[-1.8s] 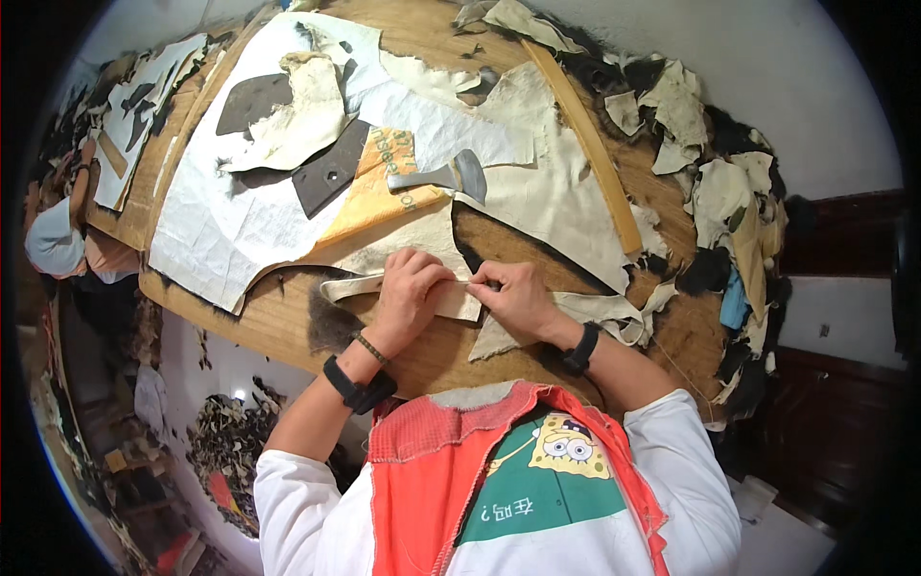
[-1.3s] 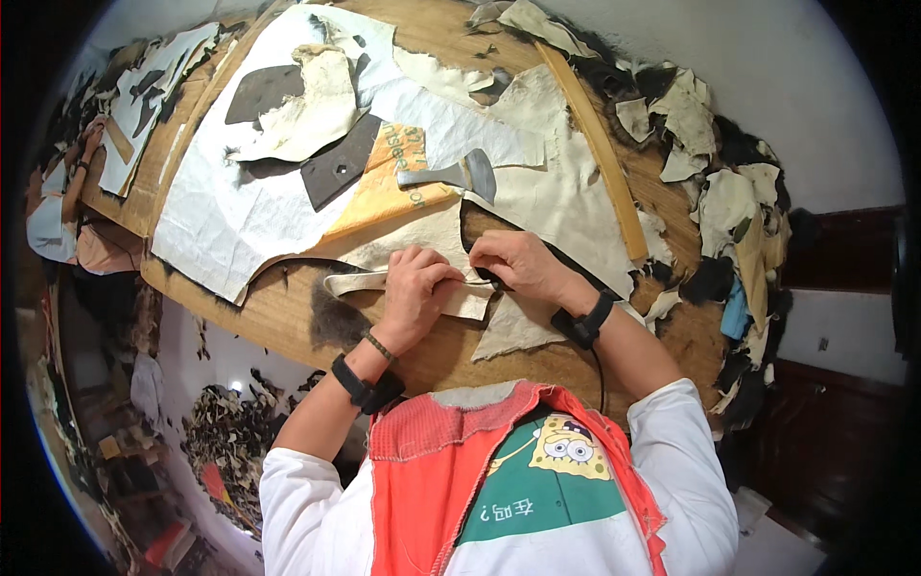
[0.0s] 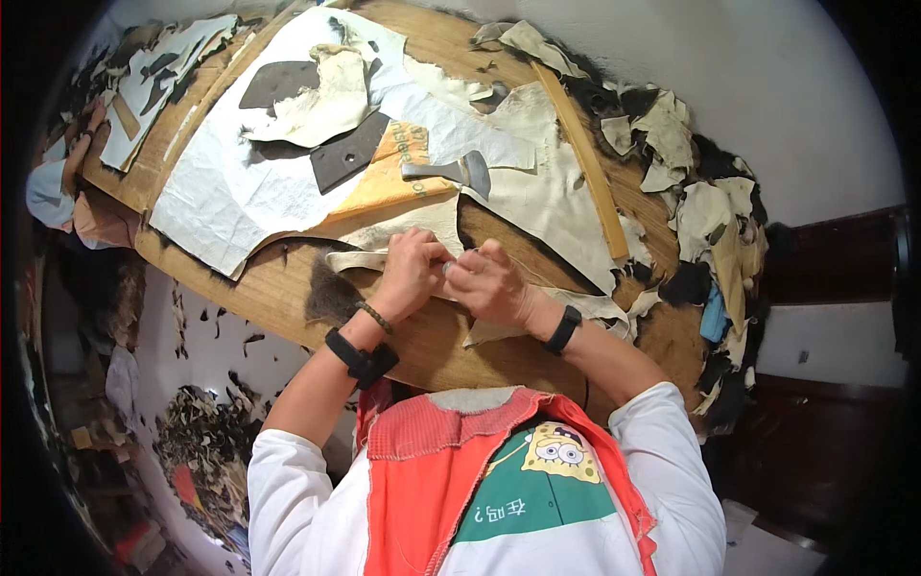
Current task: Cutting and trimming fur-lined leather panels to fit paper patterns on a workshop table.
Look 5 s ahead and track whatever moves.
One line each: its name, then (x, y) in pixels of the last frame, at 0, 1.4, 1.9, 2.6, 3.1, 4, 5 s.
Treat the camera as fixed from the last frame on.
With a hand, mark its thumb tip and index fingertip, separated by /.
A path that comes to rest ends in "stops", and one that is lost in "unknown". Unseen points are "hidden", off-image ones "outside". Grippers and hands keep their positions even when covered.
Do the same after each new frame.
needle and white thread: (449, 265) (668, 431) (514, 325) (440, 333) (448, 322) (454, 296) (513, 359)
left hand: (443, 268)/(445, 265) (440, 261)/(445, 255) (440, 260)/(444, 256) (441, 279)/(452, 277) (455, 263)/(448, 259) (443, 294)/(454, 286) (451, 277)/(452, 284)
right hand: (458, 294)/(458, 289) (686, 443)/(685, 441) (525, 335)/(532, 336) (444, 360)/(445, 354) (446, 358)/(451, 359) (455, 307)/(451, 310) (525, 375)/(529, 375)

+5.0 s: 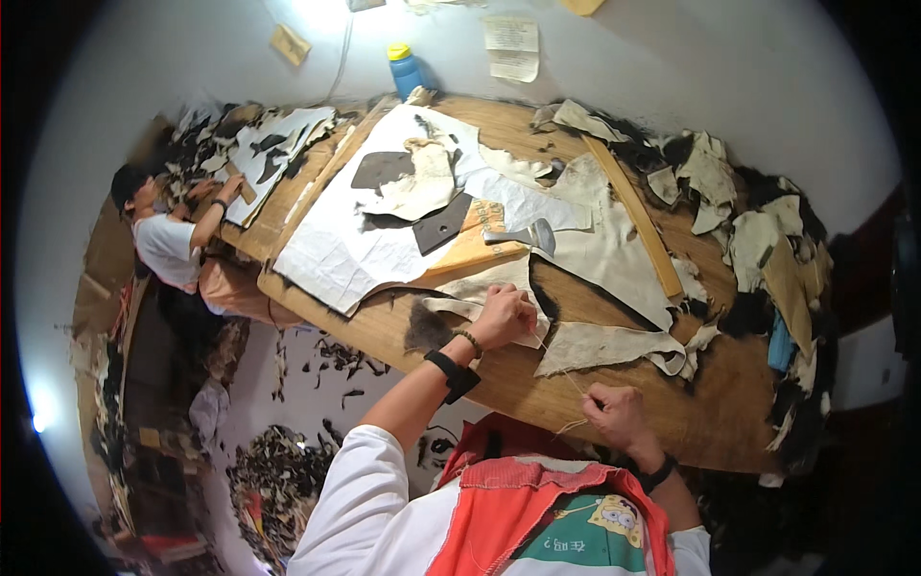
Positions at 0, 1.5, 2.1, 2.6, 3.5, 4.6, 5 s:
leather strip with triangular furry end: (436, 307) (420, 315) (420, 311) (426, 316) hidden (418, 318) (415, 323)
needle and white thread: (576, 386) (496, 307) (499, 309) (499, 311) hidden (486, 313) (480, 355)
left hand: (528, 323)/(529, 328) (484, 307)/(483, 303) (482, 313)/(484, 307) (488, 316)/(488, 310) (483, 309)/(488, 303) (478, 306)/(477, 303) (474, 310)/(473, 306)
right hand: (586, 399)/(591, 402) (502, 311)/(509, 308) (509, 297)/(504, 291) (499, 316)/(505, 291) (487, 320)/(480, 320) (487, 319)/(497, 318) (487, 389)/(492, 388)

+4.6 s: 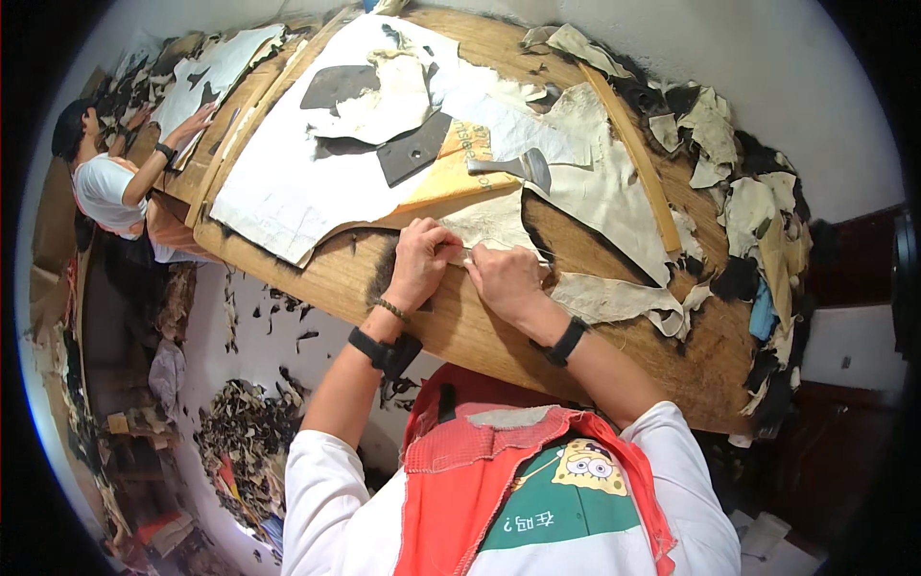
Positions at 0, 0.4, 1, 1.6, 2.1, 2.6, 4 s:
leather strip with triangular furry end: (386, 268) (383, 273) (391, 256) (384, 261) (388, 263) (399, 252) (405, 261)
needle and white thread: (466, 259) (467, 314) (474, 270) (472, 270) (472, 258) (485, 298) hidden
left hand: (456, 251)/(455, 246) (450, 254)/(451, 251) (467, 243)/(454, 246) (459, 255)/(456, 246) (457, 277)/(465, 262) (465, 263)/(464, 264) (486, 302)/(486, 300)
right hand: (468, 266)/(479, 265) (478, 357)/(482, 354) (482, 283)/(487, 284) (477, 280)/(484, 281) (478, 270)/(481, 277) (494, 331)/(505, 334) (606, 245)/(626, 198)

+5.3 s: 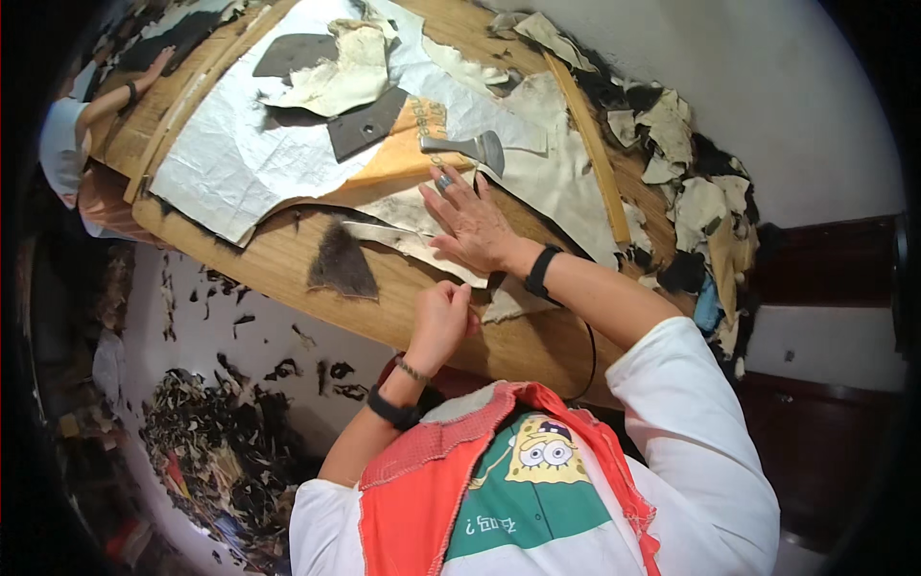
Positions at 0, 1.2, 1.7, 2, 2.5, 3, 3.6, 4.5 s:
half-moon metal cutting knife: (473, 148) (526, 169) (438, 214) (420, 198) (480, 257) (541, 280) (458, 246) (471, 227)
leather strip with triangular furry end: (354, 240) (356, 242) (389, 241) (408, 247) (406, 271) (359, 300) stops
left hand: (469, 284)/(470, 303) (473, 310)/(470, 277) (392, 244)/(381, 229) (403, 240)/(400, 236) (407, 269)/(402, 270) (516, 298)/(502, 276) (474, 267)/(470, 266) (483, 255)/(481, 254)
right hand: (427, 245)/(424, 188) (533, 140)/(496, 146) (421, 229)/(407, 225) (408, 216)/(398, 210) (457, 275)/(449, 268) (516, 252)/(520, 284) (496, 265)/(511, 250) (513, 260)/(523, 256)

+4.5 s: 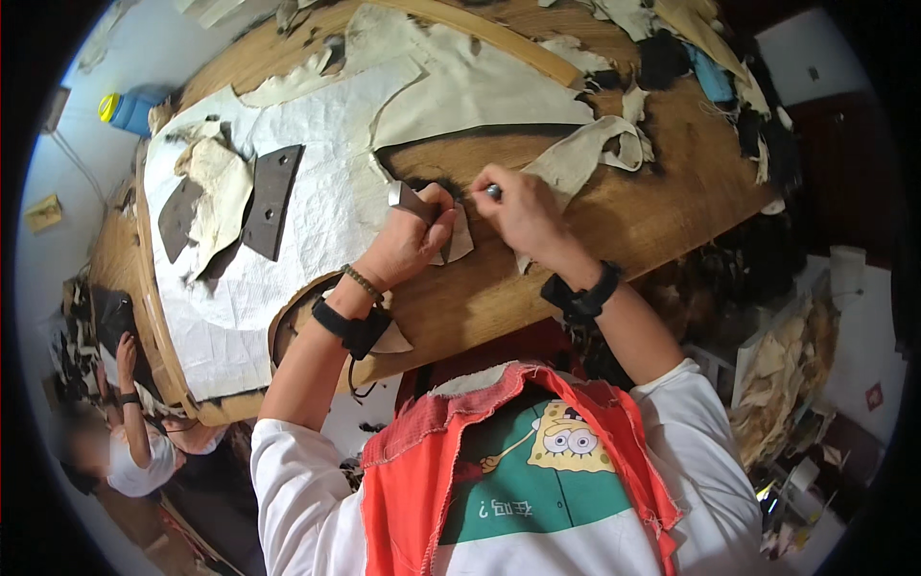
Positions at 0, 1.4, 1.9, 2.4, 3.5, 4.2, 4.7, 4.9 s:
half-moon metal cutting knife: (414, 206) (430, 242) (401, 240) (435, 235) (512, 265) (415, 309) (419, 298) (510, 223)
leather strip with triangular furry end: (386, 337) (386, 337) (386, 337) (386, 337) (439, 293) (393, 316) (477, 290) (463, 292)
left hand: (450, 216)/(448, 215) (456, 260)/(444, 262) (441, 239)/(441, 244) (460, 241)/(456, 241) (420, 320)/(409, 316) (366, 322)/(357, 319) (410, 375)/(401, 368) (432, 327)/(433, 299)
right hand: (483, 192)/(489, 180) (497, 304)/(502, 272) (486, 269)/(491, 245) (480, 308)/(493, 299) (540, 205)/(508, 210) (412, 302)/(406, 293) (409, 300)/(399, 289) (494, 235)/(479, 188)

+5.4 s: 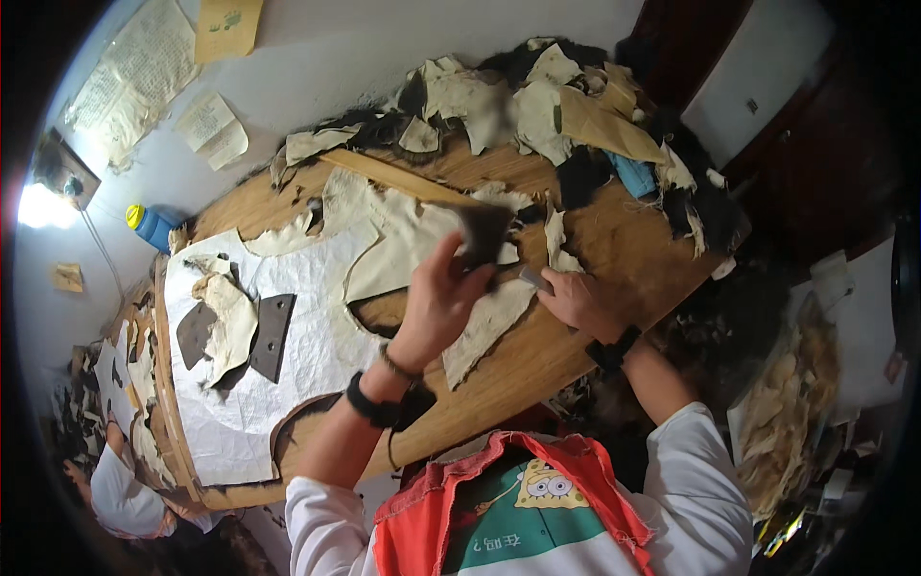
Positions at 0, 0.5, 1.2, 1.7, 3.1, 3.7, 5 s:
half-moon metal cutting knife: (535, 279) (552, 271) (544, 277) (544, 277) (544, 277) (544, 277) hidden
leather strip with triangular furry end: (485, 233) (363, 134) hidden hidden hidden hidden hidden
long tapered cream leather scrap: (486, 325) (604, 203) (606, 203) hidden hidden hidden hidden
large ragged cream fur scrap: (227, 320) (227, 320) (227, 317) (246, 181) hidden hidden hidden
dark metal plate with two holes: (272, 336) (272, 336) (272, 336) (272, 336) (288, 332) (225, 393) (225, 393)
long wooden ruler: (403, 179) (403, 179) (403, 181) (398, 183) (451, 148) stops
left hand: (485, 275)/(474, 244) (341, 322)/(310, 305) (267, 341)/(242, 341) (276, 186)/(268, 169) (282, 335)/(282, 348) (245, 417)/(246, 428) (385, 379)/(376, 356)
right hand: (546, 283)/(556, 278) (569, 273)/(568, 262) (485, 226)/(475, 201) (470, 217)/(453, 188) (458, 254)/(435, 225) (459, 253)/(436, 224) (359, 188)/(365, 169)

